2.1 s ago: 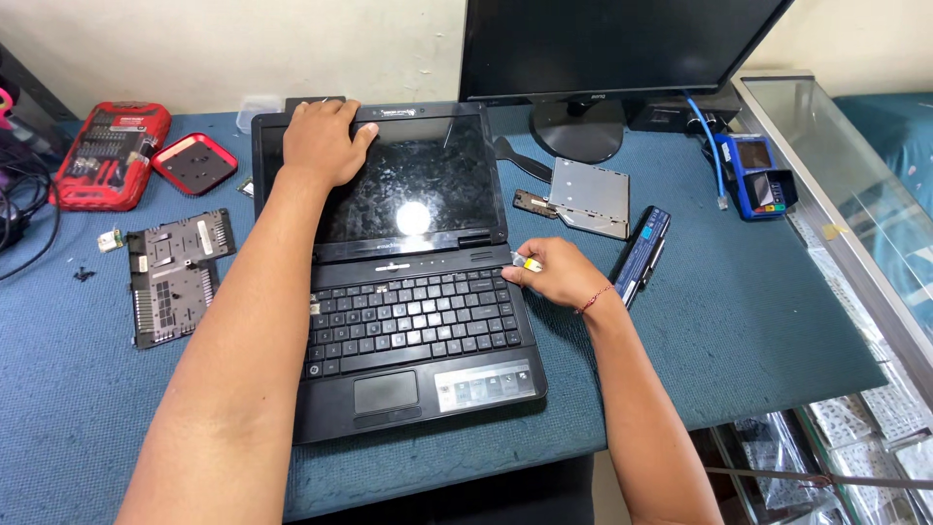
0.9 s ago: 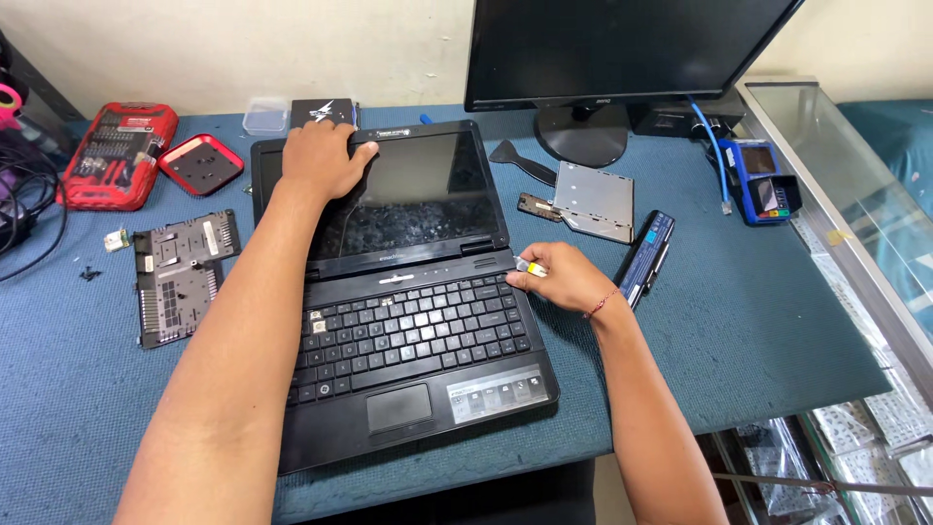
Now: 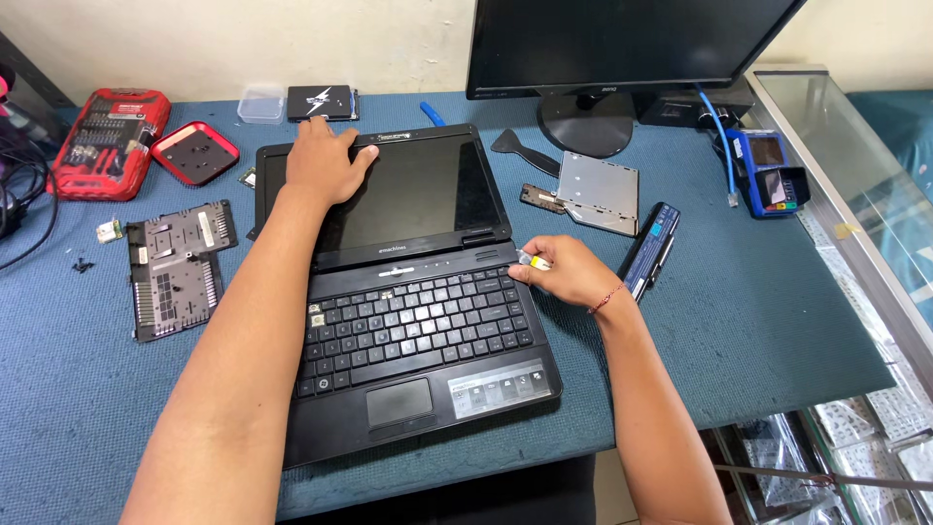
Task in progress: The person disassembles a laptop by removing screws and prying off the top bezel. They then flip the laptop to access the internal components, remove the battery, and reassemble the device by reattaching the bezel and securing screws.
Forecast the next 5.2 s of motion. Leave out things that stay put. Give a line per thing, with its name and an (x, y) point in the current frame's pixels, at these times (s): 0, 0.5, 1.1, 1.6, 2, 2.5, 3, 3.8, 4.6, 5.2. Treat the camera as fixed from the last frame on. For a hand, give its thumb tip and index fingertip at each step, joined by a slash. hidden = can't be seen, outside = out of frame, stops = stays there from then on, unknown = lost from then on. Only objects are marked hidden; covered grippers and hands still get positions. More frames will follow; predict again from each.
metal pry tool with yellow band: (535, 261) (533, 256) (528, 256) (528, 253) (526, 254) (523, 253) (524, 250) (532, 233) (480, 236) (488, 238)
left hand: (373, 149)/(353, 135) (340, 194)/(321, 145) (269, 261)/(254, 219) (290, 271)/(279, 232) (364, 293)/(354, 250) (487, 240)/(486, 234) (480, 236)/(478, 240) (458, 276)/(449, 231) (458, 281)/(452, 242) (451, 282)/(439, 249)
right hand: (516, 275)/(522, 269) (525, 266)/(518, 251) (524, 249)/(534, 269) (525, 250)/(553, 263) (524, 248)/(552, 263) (525, 254)/(533, 272) (526, 251)/(533, 271) (507, 239)/(518, 254) (470, 276)/(487, 250) (463, 270)/(493, 254)

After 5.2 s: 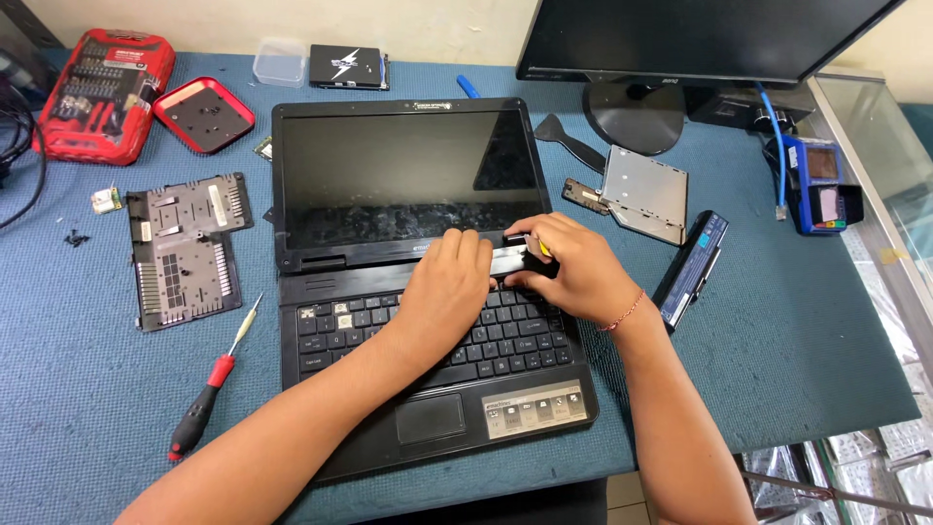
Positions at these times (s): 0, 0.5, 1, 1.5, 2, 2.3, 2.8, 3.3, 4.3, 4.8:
left hand: (487, 284)/(479, 248) (492, 282)/(478, 244) (474, 281)/(460, 255) (477, 279)/(464, 247) (468, 284)/(458, 250) (471, 281)/(457, 250) (469, 284)/(457, 249) (397, 302)/(407, 246) (299, 249)/(304, 228) (312, 267)/(310, 261)

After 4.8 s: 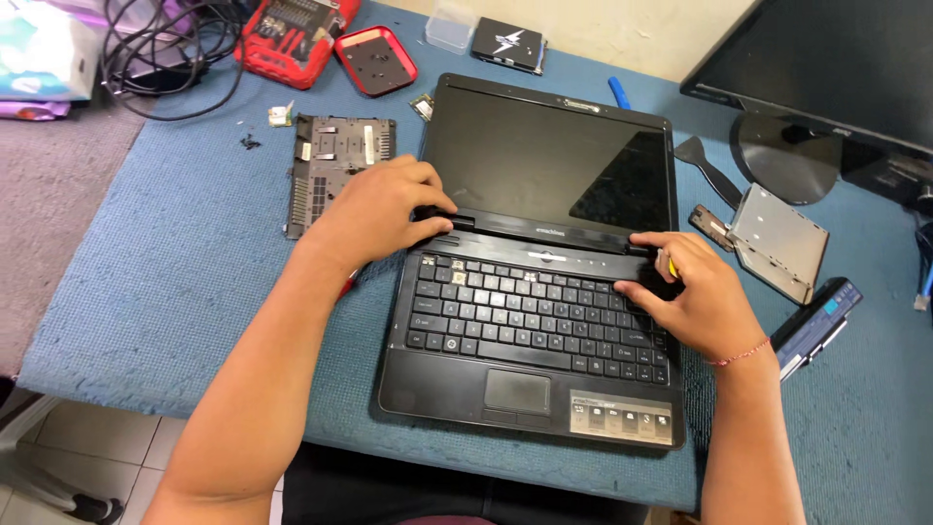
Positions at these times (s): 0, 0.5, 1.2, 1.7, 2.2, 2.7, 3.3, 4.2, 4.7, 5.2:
metal pry tool with yellow band: (669, 267) (626, 265) (505, 208) (418, 167) (423, 153) (412, 147) (432, 157) (425, 174) (420, 183) (439, 167)
left hand: (446, 222)/(445, 216) (389, 187)/(394, 193) (380, 226)/(374, 228) (392, 235)/(390, 235) (384, 263)/(393, 241) (401, 298)/(376, 275) (397, 294)/(380, 277) (390, 296)/(359, 278) (395, 293)/(376, 279) (395, 293)/(378, 278)
right hand: (624, 282)/(671, 287) (619, 280)/(622, 269) (409, 216)/(426, 214) (403, 201)/(413, 208) (406, 194)/(410, 211) (397, 212)/(403, 223) (403, 221)/(420, 234) (384, 243)/(399, 251) (404, 228)/(415, 224) (407, 233)/(420, 230)

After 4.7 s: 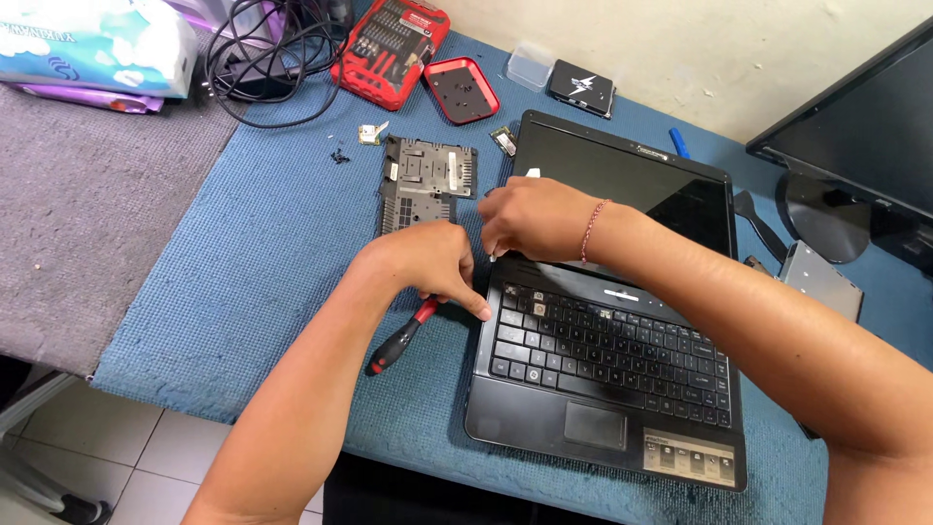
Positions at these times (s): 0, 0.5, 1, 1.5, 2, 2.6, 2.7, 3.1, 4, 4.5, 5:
metal pry tool with yellow band: (513, 213) (531, 200) (515, 205) (517, 189) (513, 185) (636, 263) (646, 285) (657, 299) (669, 298) (598, 310) (583, 306)
left hand: (487, 317)/(462, 301) (489, 318)/(464, 300) (487, 318)/(463, 300) (484, 316)/(463, 298) (476, 308)/(455, 296) (536, 269)/(535, 236) (543, 266)/(536, 248) (551, 258)/(528, 249) (556, 255)/(543, 247) (559, 255)/(550, 251) (559, 253)/(552, 252)
right hand: (491, 253)/(503, 251) (491, 258)/(506, 257) (492, 253)/(496, 258) (486, 250)/(487, 254) (467, 239)/(482, 247) (609, 262)/(609, 254) (624, 285)/(624, 275) (638, 292)/(636, 283) (653, 297)/(651, 281) (619, 314)/(609, 315) (595, 313)/(602, 325)

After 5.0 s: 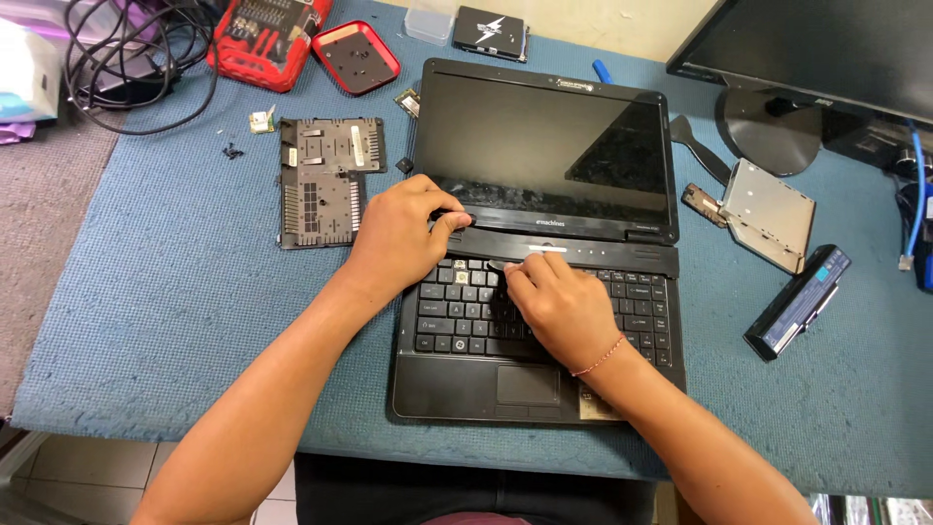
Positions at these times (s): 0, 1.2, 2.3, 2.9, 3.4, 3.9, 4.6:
metal pry tool with yellow band: (500, 267) (500, 265) (510, 268) (509, 269) (508, 268) (663, 220) (703, 245)
left hand: (467, 216)/(460, 216) (463, 248)/(454, 235) (466, 247)/(454, 236) (466, 249)/(453, 238) (466, 248)/(453, 236) (464, 244)/(455, 234) (464, 220)/(465, 210)
right hand: (513, 272)/(522, 283) (512, 274)/(521, 287) (523, 280)/(525, 283) (521, 275)/(523, 284) (521, 275)/(532, 289) (645, 220)/(652, 214) (656, 247)/(675, 231)

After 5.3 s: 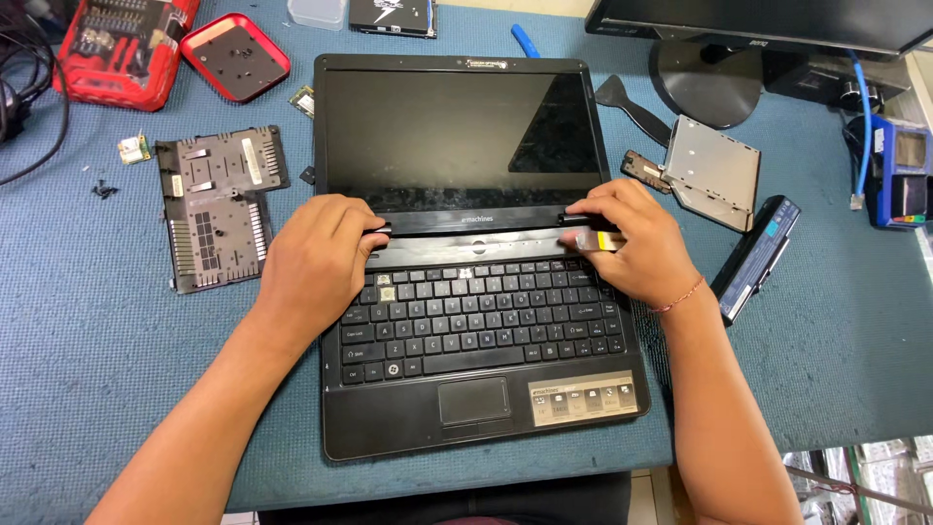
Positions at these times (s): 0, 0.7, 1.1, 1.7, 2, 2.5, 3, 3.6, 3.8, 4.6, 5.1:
metal pry tool with yellow band: (598, 241) (602, 219) (602, 219) (603, 214) (604, 213) (605, 208) (603, 208) (598, 210) (601, 219) (629, 185) (642, 169)
left hand: (384, 227)/(372, 226) (383, 229)/(369, 227) (384, 225)/(368, 224) (384, 227)/(374, 225) (385, 225)/(372, 226) (386, 224)/(372, 225) (385, 222)/(371, 222) (384, 230)/(371, 230) (380, 229)/(373, 229) (318, 192)/(298, 145) (313, 188)/(310, 157)
right hand: (571, 226)/(572, 214) (565, 211)/(575, 212) (565, 212)/(576, 218) (563, 208)/(576, 211) (564, 208)/(575, 211) (567, 209)/(589, 221) (565, 209)/(590, 223) (564, 211)/(583, 219) (563, 219)/(572, 213) (607, 174)/(601, 171) (605, 178)/(603, 159)

